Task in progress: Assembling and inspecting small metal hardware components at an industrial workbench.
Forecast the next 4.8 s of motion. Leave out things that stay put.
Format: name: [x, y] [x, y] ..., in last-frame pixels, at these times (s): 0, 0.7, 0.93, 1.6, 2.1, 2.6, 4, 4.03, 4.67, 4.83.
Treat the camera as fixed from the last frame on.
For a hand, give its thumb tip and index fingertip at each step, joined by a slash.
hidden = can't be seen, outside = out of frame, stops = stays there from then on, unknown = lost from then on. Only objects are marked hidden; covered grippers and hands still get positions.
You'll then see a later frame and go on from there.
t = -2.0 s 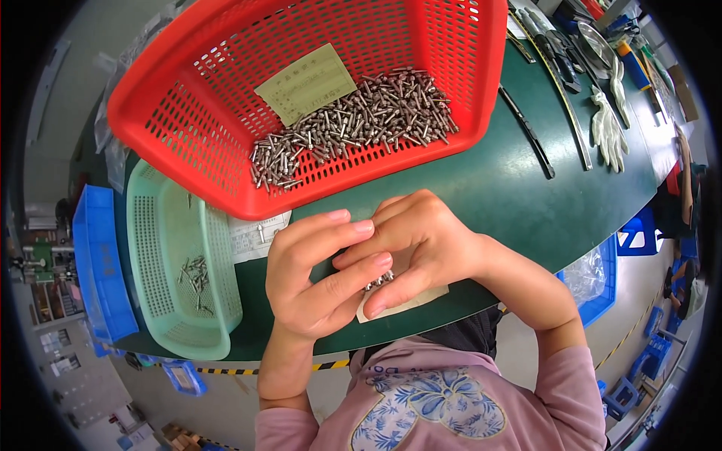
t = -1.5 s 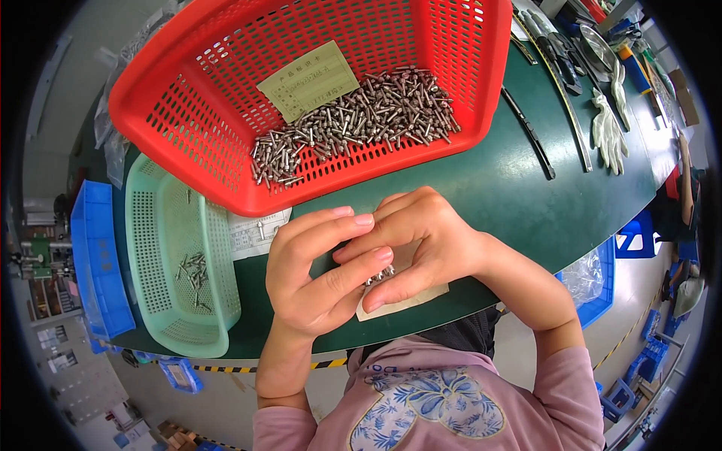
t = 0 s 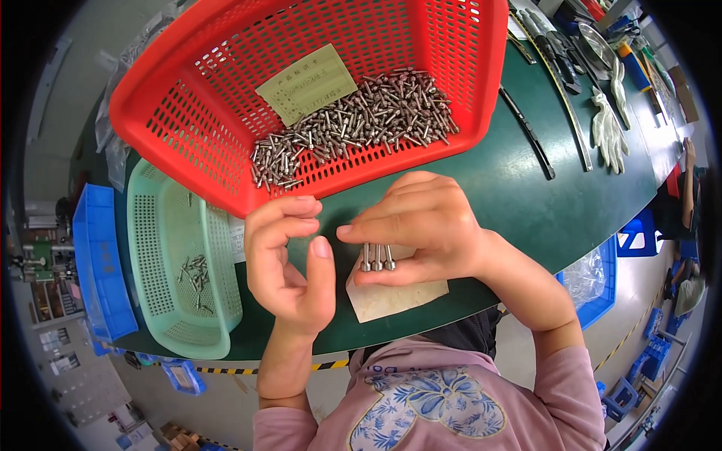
first bunch of small steel pins: [378, 258] [371, 251] [370, 252] [373, 259] [373, 260] [374, 260] [194, 300] [198, 298] hidden hidden
left hand: [324, 239]/[313, 224] [377, 265]/[396, 254] [380, 262]/[397, 250] [384, 269]/[397, 251] [386, 271]/[396, 251] [386, 271]/[397, 250] [209, 294]/[203, 289] [206, 299]/[199, 297] [312, 173]/[301, 162] [328, 167]/[312, 160]

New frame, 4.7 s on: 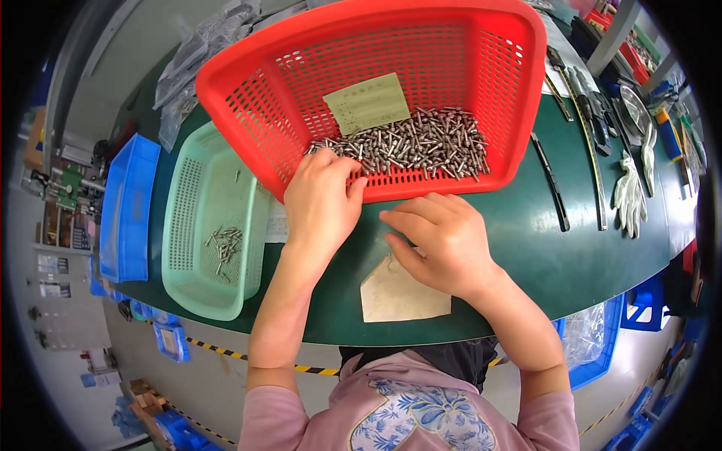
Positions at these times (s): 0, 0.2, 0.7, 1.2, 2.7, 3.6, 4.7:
second bunch of small steel pins: hidden hidden hidden [372, 172] hidden [384, 208] [401, 223]
left hand: [356, 180]/[348, 168] [370, 178]/[358, 168] [366, 170]/[360, 164] [368, 177]/[370, 172] [341, 181]/[349, 175] [375, 205]/[386, 203] [393, 220]/[409, 217]
right hand: [398, 238]/[392, 219] [397, 238]/[393, 218] [395, 239]/[392, 224] [389, 181]/[386, 172] [361, 179]/[363, 174] [424, 151]/[424, 147] [409, 238]/[403, 214]

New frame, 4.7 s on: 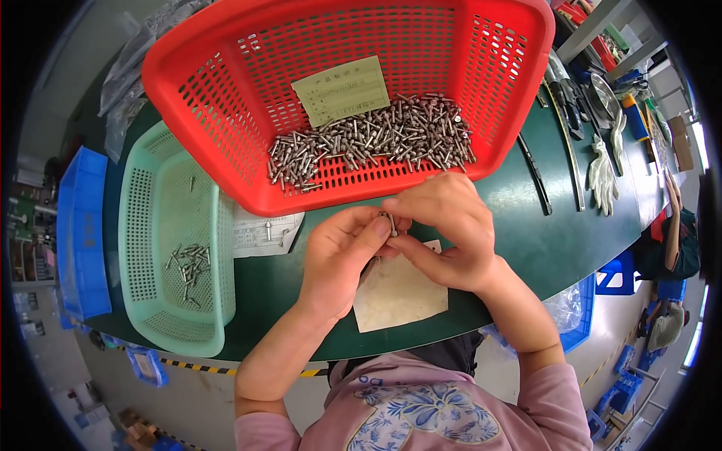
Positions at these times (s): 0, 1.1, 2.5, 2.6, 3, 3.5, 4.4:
second bunch of small steel pins: [389, 223] [394, 236] [403, 251] [400, 260] [401, 290] [399, 286] [399, 283]
left hand: [379, 220]/[394, 215] [372, 221]/[400, 233] [367, 245]/[369, 212] [377, 248]/[399, 230] [396, 280]/[414, 263] unknown
right hand: [398, 238]/[396, 215] [384, 247]/[384, 204] [390, 273]/[391, 234] [388, 280]/[390, 242] [387, 309]/[377, 271] [391, 314]/[375, 265] [387, 307]/[375, 263]

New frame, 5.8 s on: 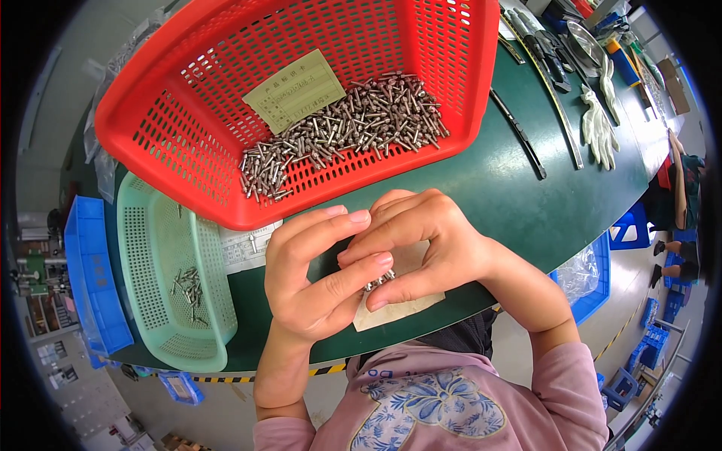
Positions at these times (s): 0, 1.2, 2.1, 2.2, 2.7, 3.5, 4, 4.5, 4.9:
second bunch of small steel pins: hidden [378, 276] [372, 255] [370, 254] [369, 253] [368, 238] [367, 230] [366, 240] [370, 245]

